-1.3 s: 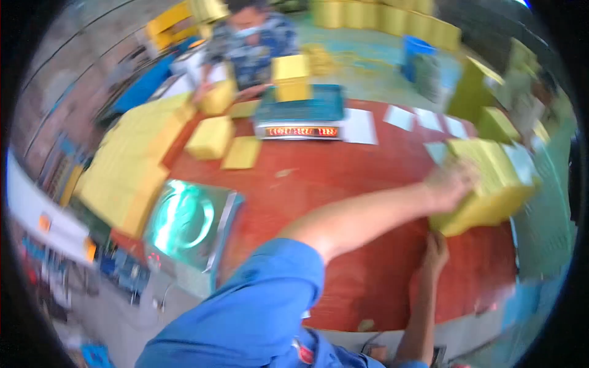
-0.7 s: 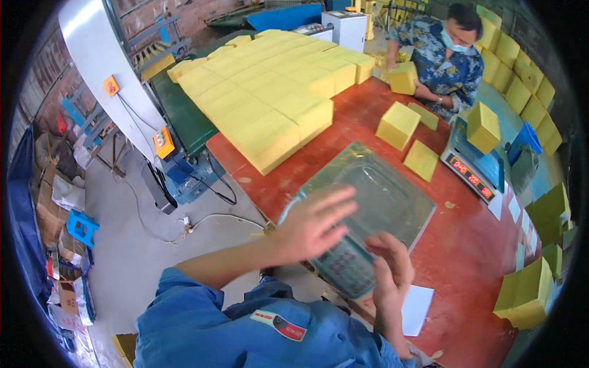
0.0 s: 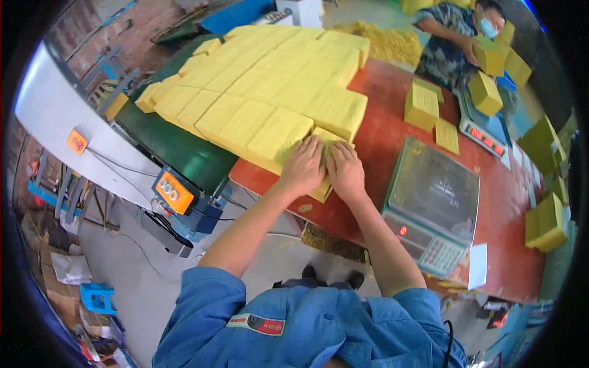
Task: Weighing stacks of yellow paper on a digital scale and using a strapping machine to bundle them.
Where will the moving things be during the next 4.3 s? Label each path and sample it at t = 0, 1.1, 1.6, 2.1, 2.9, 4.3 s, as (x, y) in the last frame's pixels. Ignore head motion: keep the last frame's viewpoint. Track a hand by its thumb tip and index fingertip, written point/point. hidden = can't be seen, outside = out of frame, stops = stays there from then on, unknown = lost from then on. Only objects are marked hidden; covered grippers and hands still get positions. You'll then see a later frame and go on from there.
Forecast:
stack of yellow paper: (324, 162) (463, 172) (458, 185) (452, 192) stops
stack of yellow paper: (341, 112) (341, 112) (341, 112) (348, 132) (315, 209) (477, 155)
left hand: (323, 165)/(319, 144) (429, 170)/(446, 168) (393, 169)/(392, 180) (364, 131)/(350, 103) (279, 212)/(297, 212) (480, 122)/(467, 129)
right hand: (330, 159)/(335, 147) (473, 194)/(479, 173) (459, 199)/(461, 179) (442, 216)/(448, 192) (327, 213)/(346, 199) (496, 174)/(478, 176)

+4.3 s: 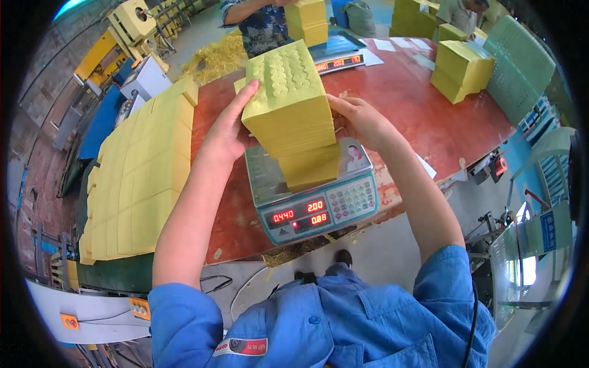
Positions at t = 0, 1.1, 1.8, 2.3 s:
stack of yellow paper: (309, 166) (309, 165) (302, 159) (294, 175)
stack of yellow paper: (288, 101) (290, 107) (285, 105) (284, 132)
left hand: (253, 80)/(267, 88) (241, 103)/(256, 103) (233, 131)/(252, 118) (190, 251)/(228, 210)
right hand: (327, 96)/(316, 113) (335, 116)/(326, 110) (335, 115)/(321, 112) (418, 217)/(388, 176)

